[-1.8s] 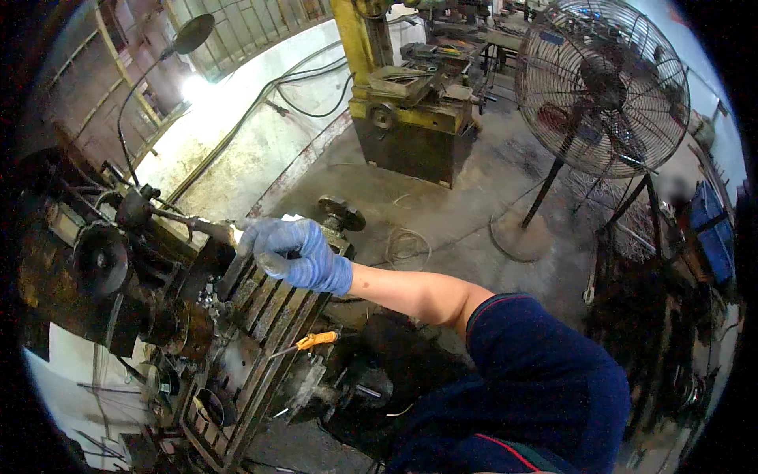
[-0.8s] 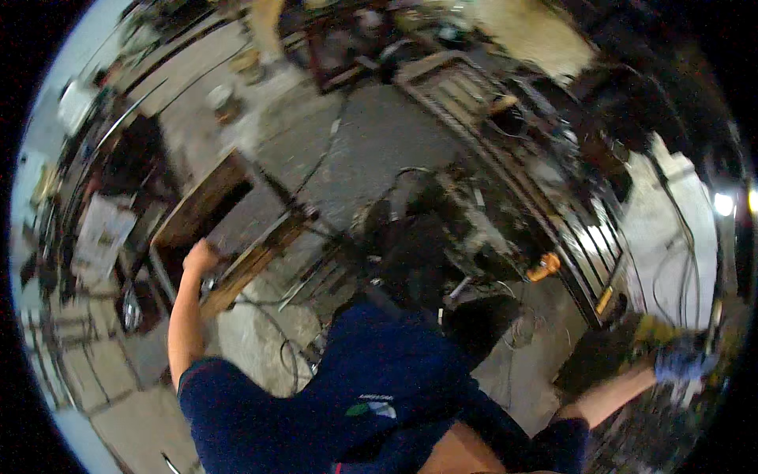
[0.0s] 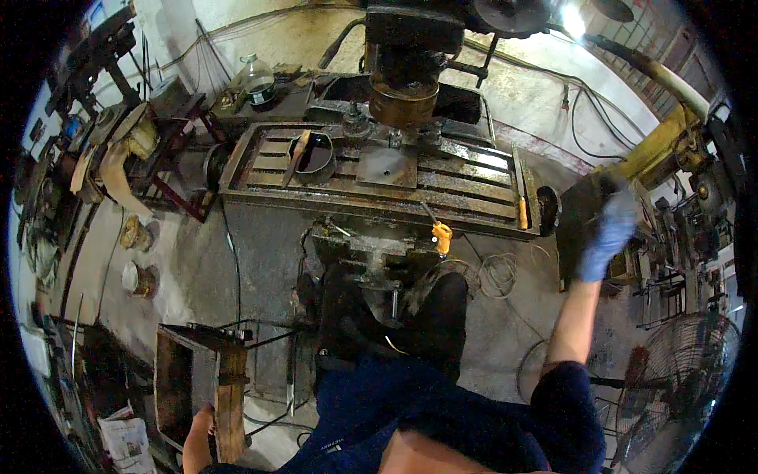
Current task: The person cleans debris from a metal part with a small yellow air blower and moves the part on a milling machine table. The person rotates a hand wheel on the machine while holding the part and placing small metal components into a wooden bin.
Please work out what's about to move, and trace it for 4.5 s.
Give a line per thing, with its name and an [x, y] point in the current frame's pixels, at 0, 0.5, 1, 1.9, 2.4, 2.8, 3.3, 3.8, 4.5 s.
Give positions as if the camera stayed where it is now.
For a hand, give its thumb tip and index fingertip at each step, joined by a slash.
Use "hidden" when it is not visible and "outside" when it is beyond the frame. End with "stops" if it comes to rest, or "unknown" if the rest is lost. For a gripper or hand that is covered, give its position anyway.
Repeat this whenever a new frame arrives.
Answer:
yellow air blow gun: [441, 233] [453, 231] [505, 203] [432, 255] [446, 223] [446, 232] stops
long machine feed lever: [646, 64] [646, 64] [646, 64] [646, 64] [646, 64] [646, 64] [646, 64] [646, 50] [596, 96]
small shiny metal part: hidden [176, 359] [214, 260] [357, 212] [391, 148] [387, 153] [397, 141] [399, 137] [384, 138]
left hand: [205, 400]/[206, 408] [168, 367]/[168, 358] [199, 263]/[204, 254] [354, 208]/[357, 199] [378, 162]/[392, 147] [382, 160]/[385, 150] [397, 149]/[389, 141] [394, 145]/[384, 140] [381, 145]/[378, 138]
right hand: [609, 199]/[612, 183] [441, 241]/[443, 241] [484, 226]/[495, 209] [437, 277]/[458, 272] [437, 238]/[443, 231] [456, 252]/[464, 245] [521, 227]/[524, 222] unknown

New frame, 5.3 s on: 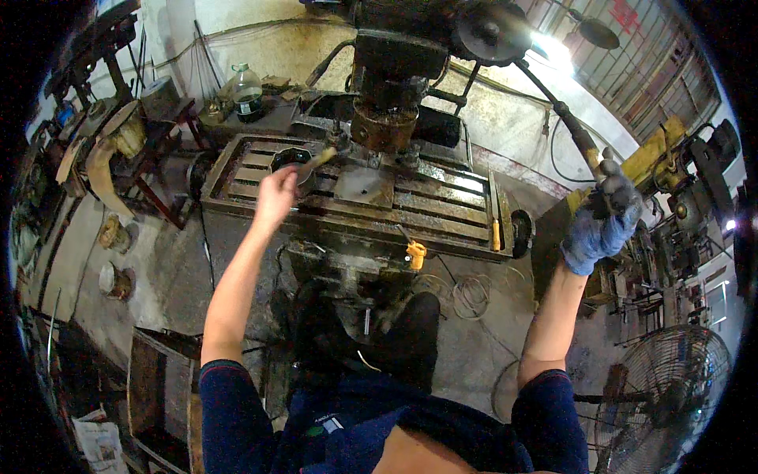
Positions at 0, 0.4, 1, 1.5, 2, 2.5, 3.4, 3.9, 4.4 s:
yellow air blow gun: [416, 251] [416, 251] [416, 251] [416, 251] [416, 251] [416, 251] [416, 251] [414, 249] [455, 231]
long machine feed lever: [574, 128] [566, 129] [554, 137] [546, 140] [557, 140] [574, 127] [630, 76] stops
wooden-handled brush: [313, 165] [356, 162] [370, 172] [368, 173] [364, 174] [361, 169] [313, 158] [278, 164] [276, 167]
left hand: [296, 176]/[298, 170] [346, 163]/[344, 158] [348, 179]/[349, 176] [350, 181]/[351, 175] [345, 182]/[346, 177] [342, 181]/[343, 173] [293, 177]/[293, 167] [265, 190]/[259, 174] [203, 279]/[204, 267]
right hand: [629, 201]/[607, 195] [623, 207]/[599, 211] [602, 217]/[576, 221] [587, 224]/[563, 227] [596, 223]/[574, 205] [612, 191]/[602, 173] [617, 167]/[627, 152] [411, 265]/[411, 259] [431, 252]/[452, 234]

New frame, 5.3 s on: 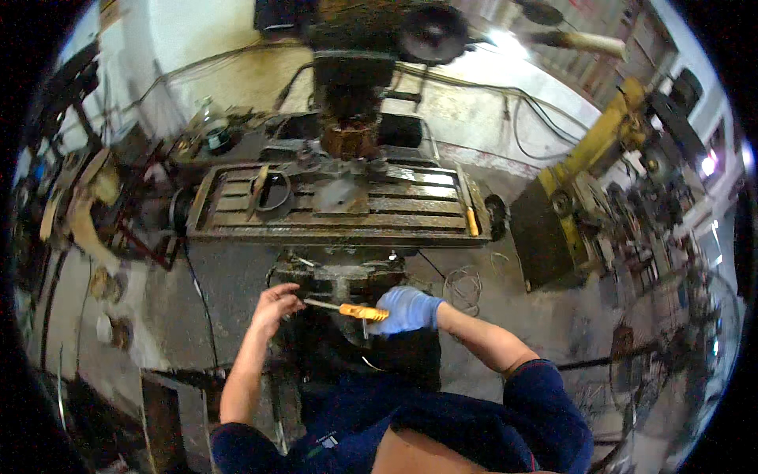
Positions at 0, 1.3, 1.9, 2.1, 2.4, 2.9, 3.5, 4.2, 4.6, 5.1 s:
yellow air blow gun: [355, 310] [340, 337] [338, 334] [343, 330] [342, 331] [345, 316] [387, 283] [397, 251] stops
small shiny metal part: hidden hidden hidden [208, 466] [173, 427] [254, 283] [314, 257] [335, 188] [341, 181] [340, 173]
left hand: [292, 296]/[296, 287] [169, 430]/[162, 422] outside/[214, 472] [209, 471]/[205, 469] [181, 434]/[172, 429] [244, 298]/[244, 282] [315, 257]/[315, 242] [331, 196]/[333, 180] [338, 187]/[339, 179] [339, 179]/[329, 173]
right hand: [372, 325]/[388, 315] [362, 352]/[362, 339] [357, 352]/[357, 336] [360, 349]/[360, 335] [359, 350]/[358, 334] [358, 340]/[358, 321] [400, 302]/[412, 292] [393, 260]/[401, 257] [426, 272]/[429, 269] [463, 244]/[465, 237]

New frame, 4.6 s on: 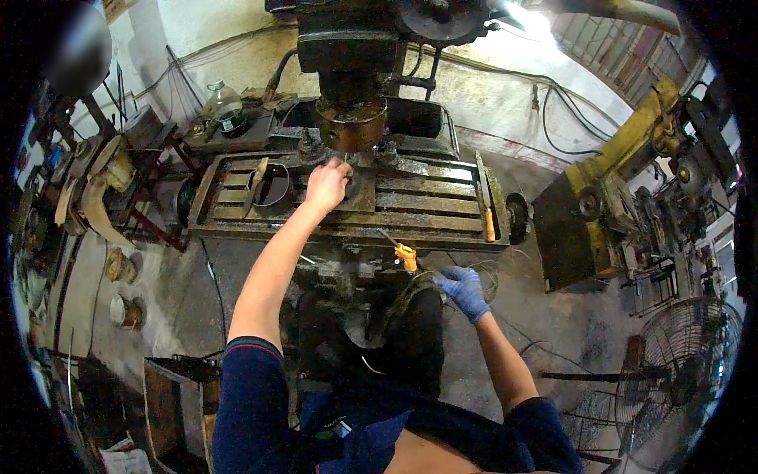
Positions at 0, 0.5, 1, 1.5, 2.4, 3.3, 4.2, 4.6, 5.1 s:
long machine feed lever: [598, 5] [598, 5] [618, 43] [539, 95] [542, 116] [523, 127] [538, 97] [547, 80] [600, 26]
left hand: [345, 180]/[347, 172] [347, 171]/[336, 164] [350, 171]/[336, 169] [349, 169]/[335, 166] [313, 202]/[313, 190] [232, 274]/[233, 262] [205, 444]/[197, 444] [219, 452]/[213, 447] [226, 454]/[221, 452]
right hand: [434, 278]/[440, 274] [476, 254]/[480, 246] [701, 97]/[680, 58] [628, 190]/[600, 177] [612, 203]/[585, 190] [579, 212]/[554, 204] [620, 157]/[614, 143] [642, 132]/[635, 114] [612, 181]/[617, 163]

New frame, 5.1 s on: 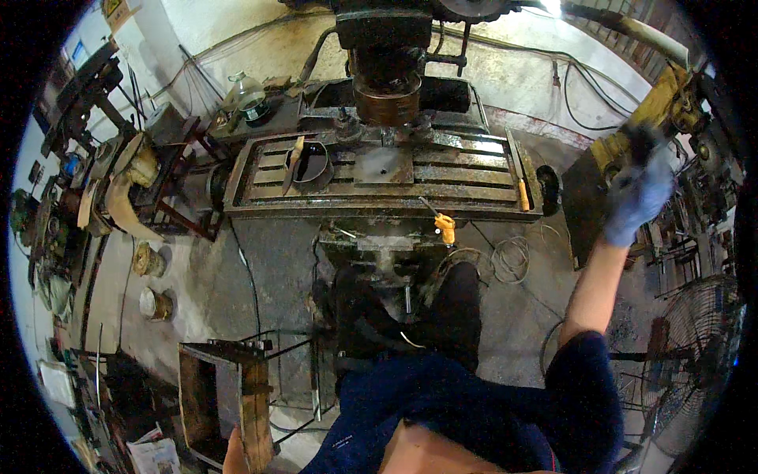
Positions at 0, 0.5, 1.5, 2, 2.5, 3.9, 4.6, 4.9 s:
yellow air blow gun: [444, 225] [444, 225] [420, 176] [381, 273] [394, 271] [449, 225] stops
small shiny metal part: hidden hidden [256, 262] [312, 253] [324, 251] [385, 152] [391, 143] [389, 138]
left hand: [261, 434]/[255, 432] [253, 422]/[248, 424] [239, 261]/[246, 251] [298, 246]/[303, 242] [314, 243]/[320, 240] [388, 161]/[381, 152] [391, 148]/[388, 142] [390, 145]/[382, 136]
right hand: [643, 149]/[646, 132] [464, 243]/[466, 238] [423, 201]/[447, 197] [396, 301]/[415, 286] [404, 299]/[428, 286] [471, 238]/[477, 235] [504, 257]/[506, 253] [525, 241]/[529, 236]

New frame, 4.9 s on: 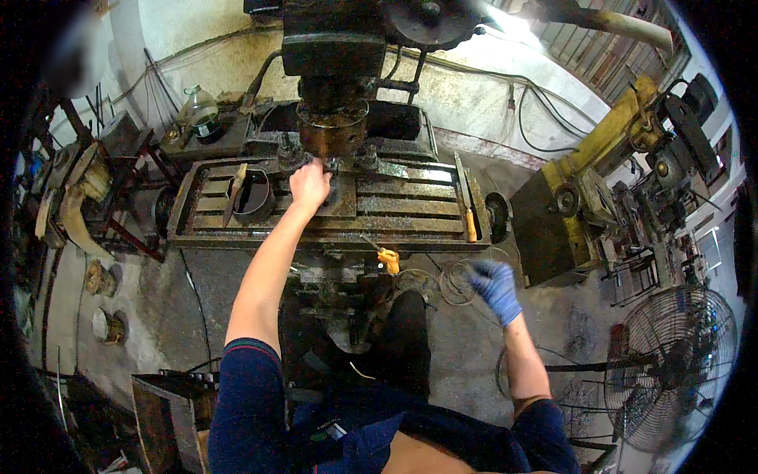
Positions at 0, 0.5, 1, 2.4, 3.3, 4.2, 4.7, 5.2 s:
yellow air blow gun: [388, 258] [388, 258] [388, 258] [388, 258] [388, 258] [388, 258] [388, 258] [401, 249]
long machine feed lever: [592, 18] [610, 31] [542, 101] [513, 124] [539, 120] [559, 72] [584, 74] [584, 74]
small shiny metal part: hidden hidden hidden hidden hidden hidden [132, 406] [222, 259]
left hand: [329, 176]/[321, 165] [333, 171]/[320, 168] [329, 172]/[313, 172] [270, 240]/[271, 229] [178, 446]/[166, 441] [203, 470]/outside [124, 407]/[121, 393] [215, 278]/[215, 251]
right hand: [467, 272]/[471, 267] [688, 87]/[677, 49] [618, 186]/[590, 168] [574, 219]/[545, 213] [596, 207]/[579, 183] [629, 123]/[631, 104] [443, 247]/[437, 247] [388, 264]/[392, 263]

